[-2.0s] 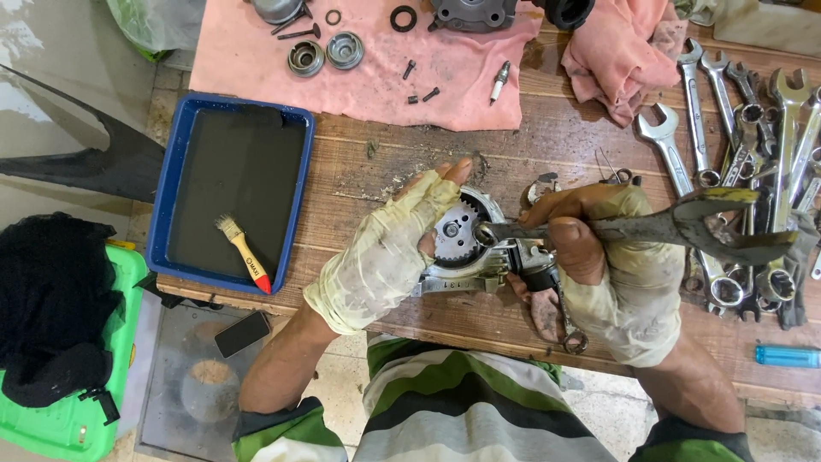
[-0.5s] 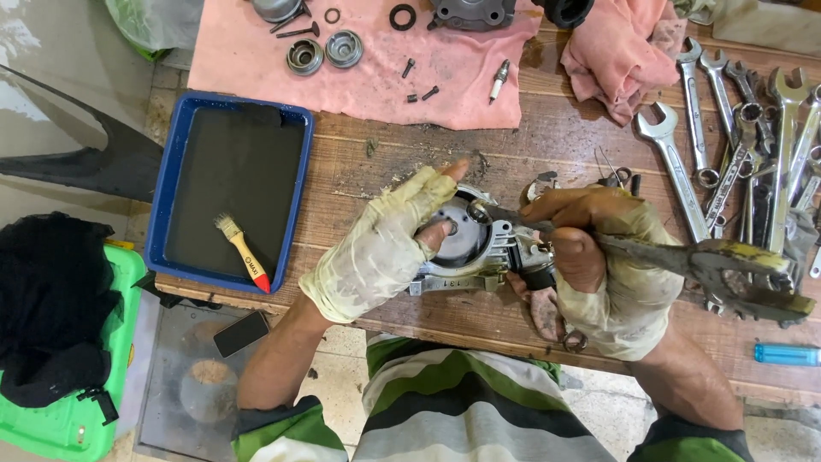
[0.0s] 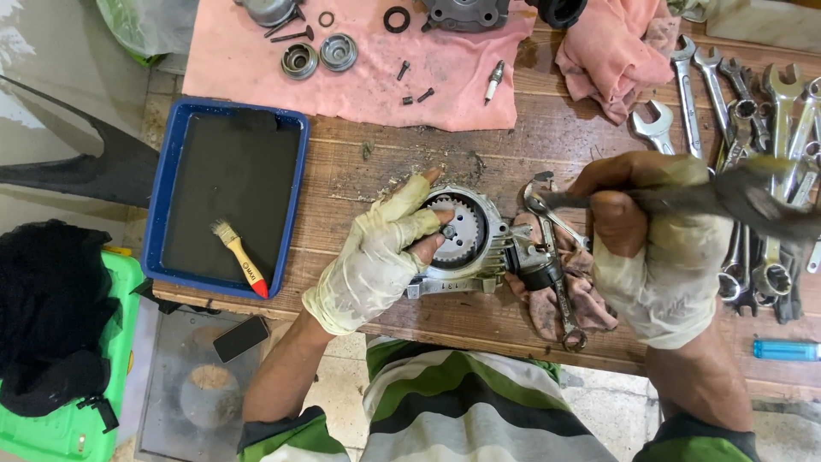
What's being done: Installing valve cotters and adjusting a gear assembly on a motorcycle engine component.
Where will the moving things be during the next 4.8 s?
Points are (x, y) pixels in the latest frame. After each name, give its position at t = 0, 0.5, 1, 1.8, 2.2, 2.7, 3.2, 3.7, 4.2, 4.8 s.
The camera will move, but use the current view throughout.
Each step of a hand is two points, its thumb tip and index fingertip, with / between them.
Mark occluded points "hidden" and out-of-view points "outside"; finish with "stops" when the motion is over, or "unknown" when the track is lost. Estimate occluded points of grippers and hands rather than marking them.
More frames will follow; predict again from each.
large silver combination wrench: (654, 200) (548, 142) (521, 143) (527, 140) stops
dark rusty ring wrench: hidden (612, 260) (612, 260) (612, 260) (615, 229) (642, 238) (572, 260) (512, 245) (510, 255) (554, 278)
L-shaped hex key: hidden (680, 287) (680, 287) (649, 243) (659, 230) stops
left hand: (436, 239)/(451, 210) (436, 236)/(451, 217) (443, 235)/(455, 206) (442, 228)/(450, 212) (442, 226)/(453, 211) (438, 227)/(451, 211) (424, 219)/(444, 201) (415, 229)/(445, 205) stops
right hand: (610, 177)/(583, 178) (524, 151)/(509, 126) (550, 147)/(538, 111) (649, 278)/(653, 259) (619, 280)/(625, 263) (666, 298)/(654, 264) (621, 293)/(618, 272) (578, 265)/(555, 241) (572, 293)/(542, 251) (603, 291)/(586, 296)

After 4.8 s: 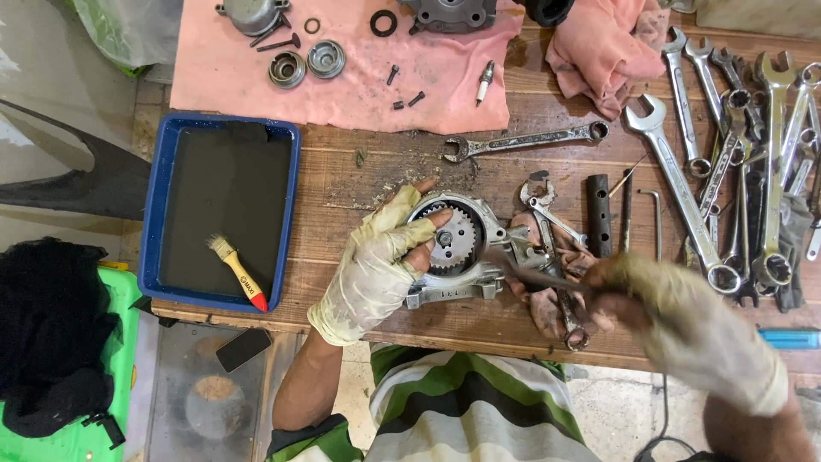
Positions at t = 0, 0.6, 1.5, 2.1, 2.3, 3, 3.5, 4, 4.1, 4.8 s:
dark rusty ring wrench: (558, 282) (515, 223) (506, 268) (509, 215) (507, 203) (506, 228) (510, 237) (502, 260) (504, 267) (516, 227)
left hand: (421, 242)/(449, 216) (441, 260)/(441, 209) (440, 261)/(443, 208) (441, 260)/(442, 207) stops
right hand: (608, 295)/(591, 300) (564, 207)/(538, 193) (555, 303)/(538, 257) (580, 199)/(538, 183) (579, 189)/(530, 173) (579, 211)/(538, 187) (590, 253)/(541, 213) (520, 281)/(536, 246) (523, 291)/(531, 261) (565, 227)/(547, 201)

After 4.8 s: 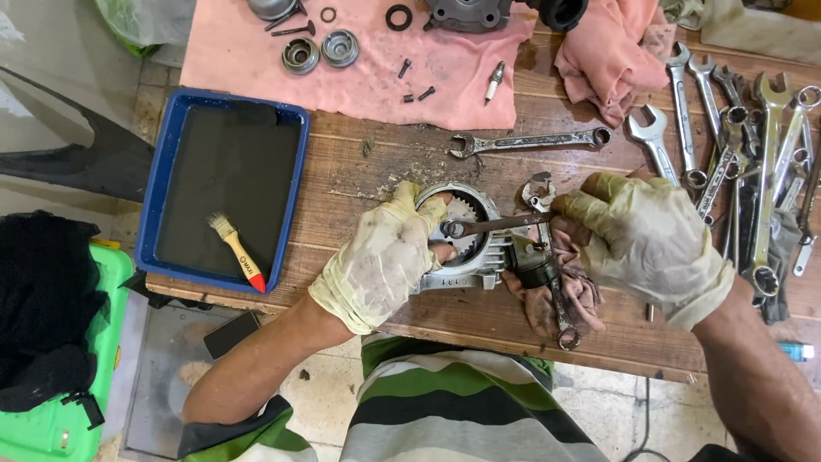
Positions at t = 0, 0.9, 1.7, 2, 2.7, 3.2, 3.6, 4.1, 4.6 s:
dark rusty ring wrench: (520, 222) (512, 220) (503, 260) (534, 243) (514, 216) (512, 226) (577, 197) (562, 211) (550, 217)
left hand: (450, 250)/(444, 198) (458, 246)/(438, 199) (458, 249)/(440, 199) (453, 246)/(442, 205) (464, 245)/(435, 200) (447, 232)/(446, 206) (447, 251)/(446, 195) (449, 239)/(444, 207) (452, 238)/(437, 236)
right hand: (568, 223)/(551, 198) (578, 234)/(541, 193) (536, 299)/(537, 258) (570, 251)/(571, 239) (560, 215)/(546, 199) (577, 246)/(550, 208) (591, 218)/(588, 203) (583, 223)/(576, 220) (563, 233)/(560, 221)

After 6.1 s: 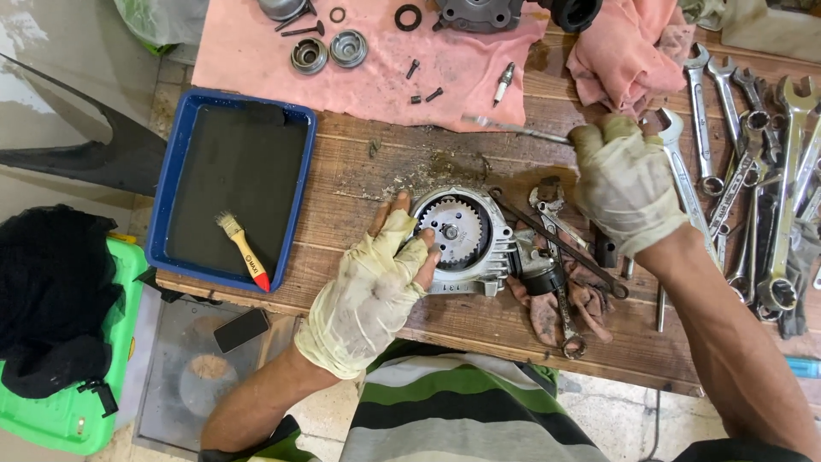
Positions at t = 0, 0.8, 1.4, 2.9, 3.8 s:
large silver combination wrench: (562, 139) (562, 261) (562, 270) (556, 289) (623, 293)
left hand: (399, 252)/(397, 199) (412, 262)/(406, 202) (427, 269)/(407, 201) (426, 276)/(407, 204) (451, 264)/(453, 209)
right hand: (583, 172)/(575, 159) (493, 258)/(493, 239) (477, 243)/(475, 235) (499, 252)/(497, 241) (551, 260)/(541, 254)

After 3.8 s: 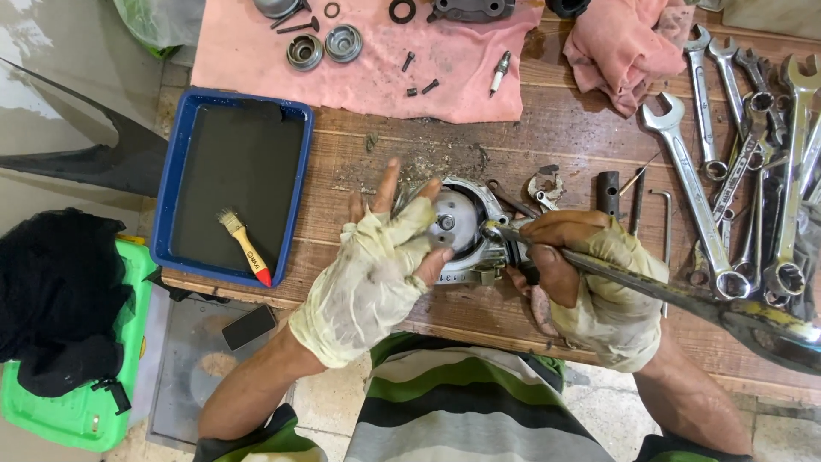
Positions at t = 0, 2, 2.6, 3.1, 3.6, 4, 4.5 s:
large silver combination wrench: (616, 273) (592, 277) (545, 292) (602, 281) (613, 164) (594, 156) (595, 155)
dark rusty ring wrench: (516, 204) (516, 204) (516, 204) (516, 204) (516, 204) (516, 204) (560, 214)
left hand: (448, 253)/(446, 197) (418, 232)/(426, 194) (418, 242)/(409, 188) (438, 234)/(449, 206) (435, 238)/(443, 200) (435, 236)/(445, 193) (431, 231)/(445, 189)
right hand: (545, 244)/(534, 238) (518, 237)/(514, 230) (494, 244)/(488, 235) (536, 240)/(530, 232) (606, 175)/(604, 156) (610, 172)/(604, 144) (584, 234)/(570, 233)

